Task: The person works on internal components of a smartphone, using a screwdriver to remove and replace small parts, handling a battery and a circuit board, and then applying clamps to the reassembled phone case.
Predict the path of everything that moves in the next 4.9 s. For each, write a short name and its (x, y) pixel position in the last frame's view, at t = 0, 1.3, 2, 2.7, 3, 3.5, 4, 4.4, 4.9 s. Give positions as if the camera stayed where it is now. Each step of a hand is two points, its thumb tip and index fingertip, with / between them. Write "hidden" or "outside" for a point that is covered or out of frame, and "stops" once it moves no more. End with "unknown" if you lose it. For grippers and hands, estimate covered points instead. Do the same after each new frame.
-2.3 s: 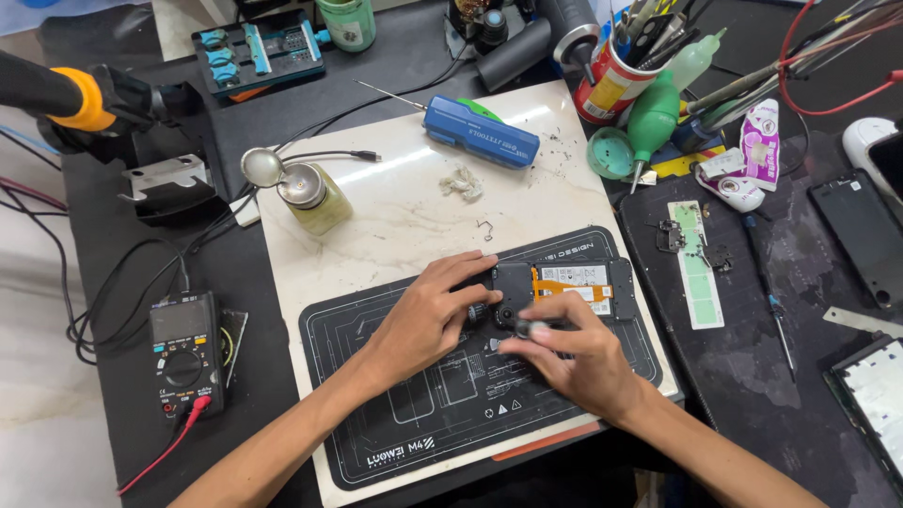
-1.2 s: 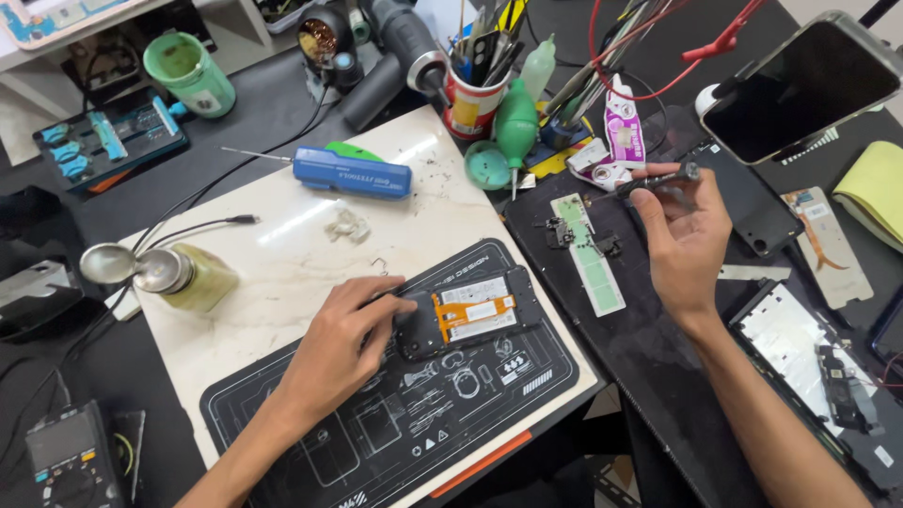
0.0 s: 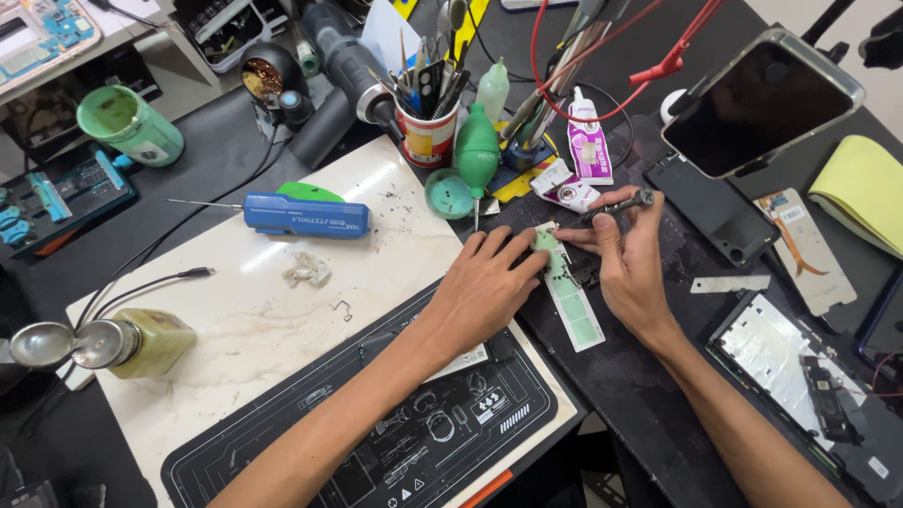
left hand: (532, 285)/(543, 255) (537, 279)/(531, 256) (549, 250)/(544, 241) (556, 249)/(558, 228) (555, 238)/(544, 244) (558, 239)/(547, 245) (555, 230)/(547, 239) (566, 261)/(582, 229) (559, 240)/(550, 248)
right hand: (602, 215)/(608, 203) (597, 219)/(613, 203) (607, 216)/(619, 200) (619, 204)/(626, 198) (609, 214)/(620, 201) (613, 212)/(622, 198) (617, 211)/(633, 195) (632, 195)/(635, 197) (626, 194)/(625, 198)

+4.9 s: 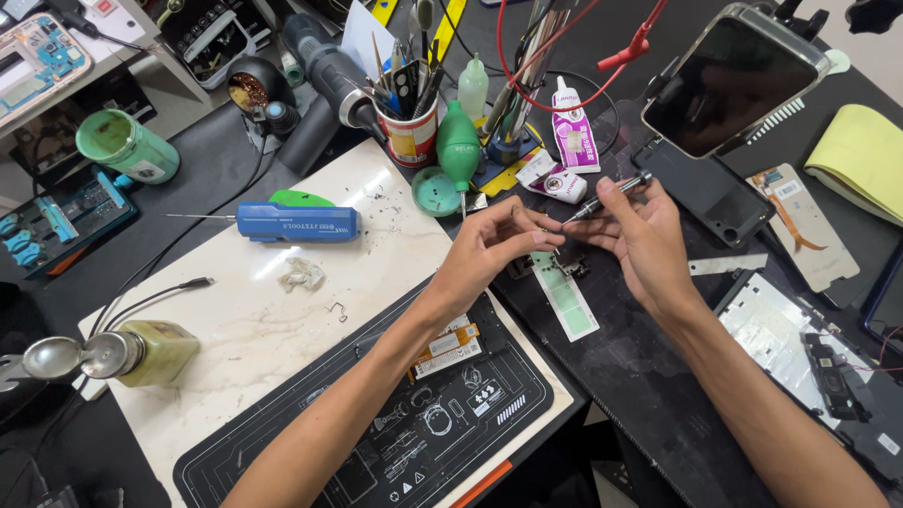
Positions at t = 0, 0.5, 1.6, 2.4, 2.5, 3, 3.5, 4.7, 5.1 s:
precision screwdriver: (607, 199) (622, 189) (578, 248) (565, 269) (565, 271) (541, 290) (413, 316) (387, 323) (380, 327)
left hand: (542, 234)/(535, 242) (537, 225)/(533, 232) (480, 261)/(480, 274) (485, 289)/(483, 298) (483, 293)/(481, 301) (464, 323)/(467, 292) (377, 378)/(367, 349) (387, 383)/(379, 349) (386, 386)/(378, 350)
right hand: (608, 183)/(608, 187) (628, 172)/(637, 172) (574, 255)/(595, 236) (561, 276)/(578, 253) (559, 279)/(578, 256) (536, 304)/(550, 276) (430, 328)/(436, 294) (396, 324)/(395, 306) (386, 339)/(393, 318)

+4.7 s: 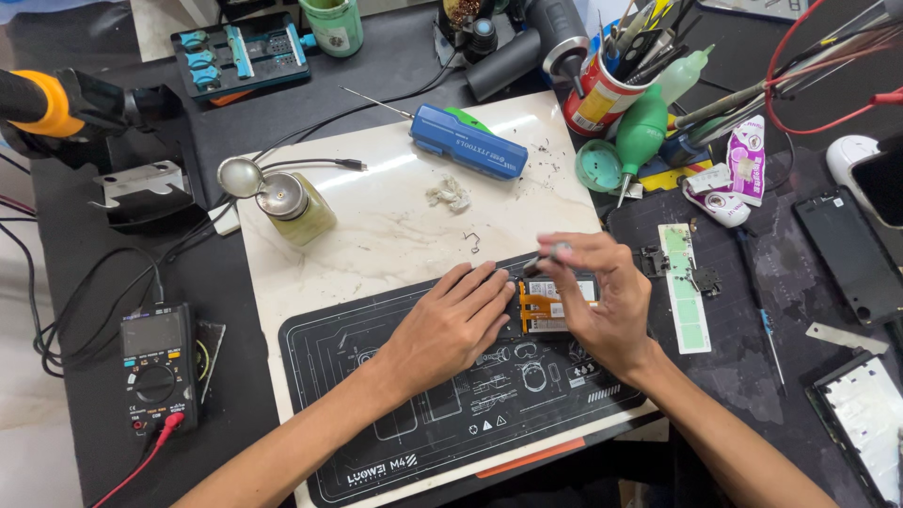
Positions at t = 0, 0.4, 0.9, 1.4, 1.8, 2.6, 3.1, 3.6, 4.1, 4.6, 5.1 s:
precision screwdriver: (542, 262) (538, 263) (548, 267) (532, 259) (534, 260) (542, 266) (540, 269) (540, 264) (538, 264) (531, 268) (573, 210)
right hand: (545, 267)/(563, 250) (534, 277)/(562, 260) (541, 271)/(565, 258) (541, 286)/(554, 257) (539, 276)/(562, 238) (532, 288)/(565, 254) (539, 289)/(561, 258) (537, 295)/(562, 261) (543, 284)/(563, 253) (532, 291)/(552, 258) (568, 238)/(608, 187)

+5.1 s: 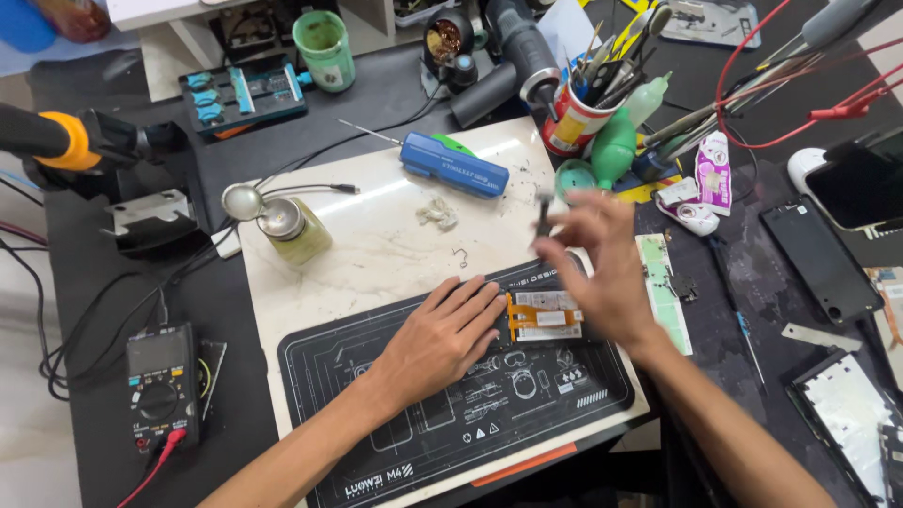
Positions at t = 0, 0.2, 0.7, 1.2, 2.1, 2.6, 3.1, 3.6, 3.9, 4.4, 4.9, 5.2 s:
precision screwdriver: (543, 222) (559, 180) (527, 186) stops
black phone back cover: (820, 260) (820, 260) (820, 260) (820, 260) (787, 272) (664, 334) (658, 293) (663, 284) (663, 286) (678, 283) (663, 294) (678, 294)
left hand: (492, 336)/(499, 297) (494, 337)/(498, 296) (493, 339)/(500, 302) (514, 320)/(527, 291) (694, 296)/(708, 258) (675, 342)/(675, 312) (684, 305)/(688, 246) (667, 311)/(690, 242) (657, 312)/(690, 244) (692, 282)/(701, 243) (685, 285)/(690, 264) (649, 307)/(635, 246)
right hand: (541, 248)/(573, 199) (550, 203)/(558, 190) (515, 198)/(532, 169) (664, 275)/(686, 286) (794, 322)/(856, 267) (736, 358)/(764, 287) (749, 349)/(722, 255) (693, 319)/(710, 250) (698, 309)/(723, 237) (882, 278)/(833, 228) (701, 321)/(707, 275) (708, 314)/(687, 274)

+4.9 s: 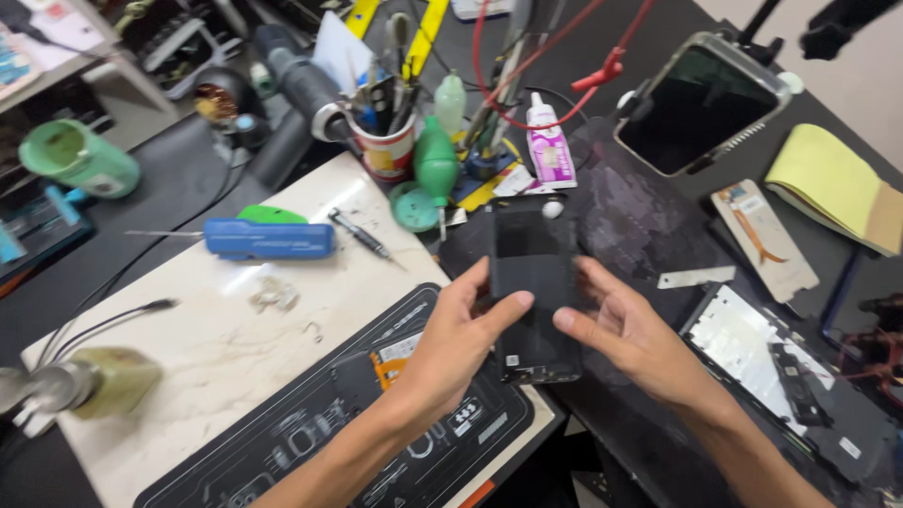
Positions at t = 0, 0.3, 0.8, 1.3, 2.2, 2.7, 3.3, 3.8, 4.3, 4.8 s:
smartphone body with battery: (389, 365) (389, 365) (415, 372) (405, 390) (418, 329) (395, 343) (399, 354) (401, 357) (383, 394) (388, 387)
black phone back cover: (535, 292) (550, 286) (529, 323) (540, 313) (553, 292) (441, 339) (408, 353) (407, 358) (385, 391) (390, 384)
left hand: (528, 295)/(535, 266) (498, 334)/(477, 268) (388, 433)/(371, 342) (388, 451)/(347, 361) (467, 377)/(397, 277) (415, 365)/(363, 275) (415, 370)/(366, 275) (416, 375)/(368, 277) (369, 416)/(366, 279) (373, 386)/(366, 280)
right hand: (566, 315)/(566, 261) (572, 303)/(551, 262) (577, 306)/(523, 330) (590, 286)/(520, 304) (606, 277)/(532, 288) (473, 389)/(459, 302) (437, 395)/(422, 314) (432, 399)/(416, 320) (409, 492)/(399, 405) (426, 448)/(413, 397)

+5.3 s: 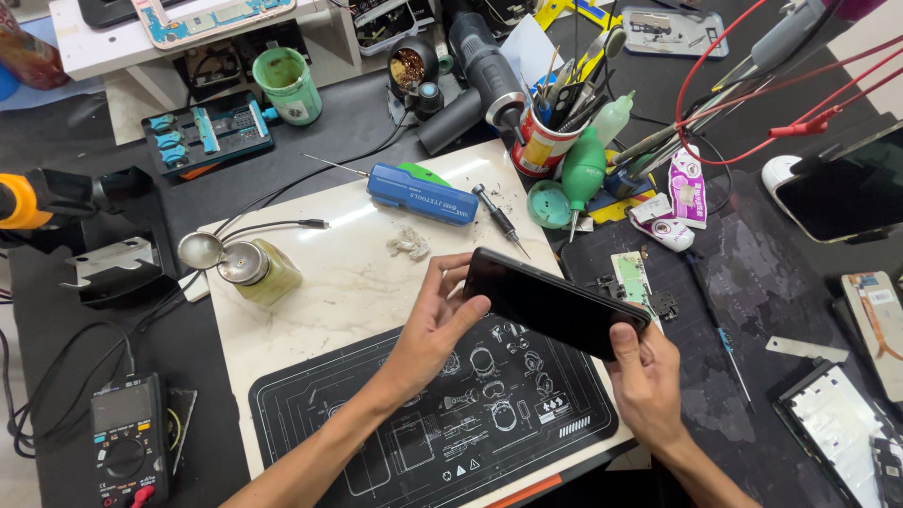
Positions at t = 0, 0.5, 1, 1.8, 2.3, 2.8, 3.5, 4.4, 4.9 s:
smartphone body with battery: (556, 306) (546, 331) (542, 348) (552, 366) (538, 340) (549, 352) (533, 341) (547, 335) (527, 351)
black phone back cover: (560, 292) (548, 323) (543, 339) (555, 360) (542, 329) (550, 343) (536, 329) (547, 325) (529, 342)
left hand: (487, 299)/(480, 254) (498, 333)/(515, 303) (503, 352)/(535, 328) (524, 375)/(552, 354) (502, 336)/(512, 313) (502, 346)/(515, 324) (513, 344)/(533, 321) (522, 358)/(510, 339) (507, 362)/(497, 364)
right hand: (622, 328)/(596, 314) (610, 348)/(601, 321) (581, 363)/(583, 336) (571, 377)/(573, 350) (581, 365)/(584, 315) (598, 368)/(604, 345) (551, 371)/(558, 354) (582, 345)/(587, 325) (554, 363)/(544, 340)

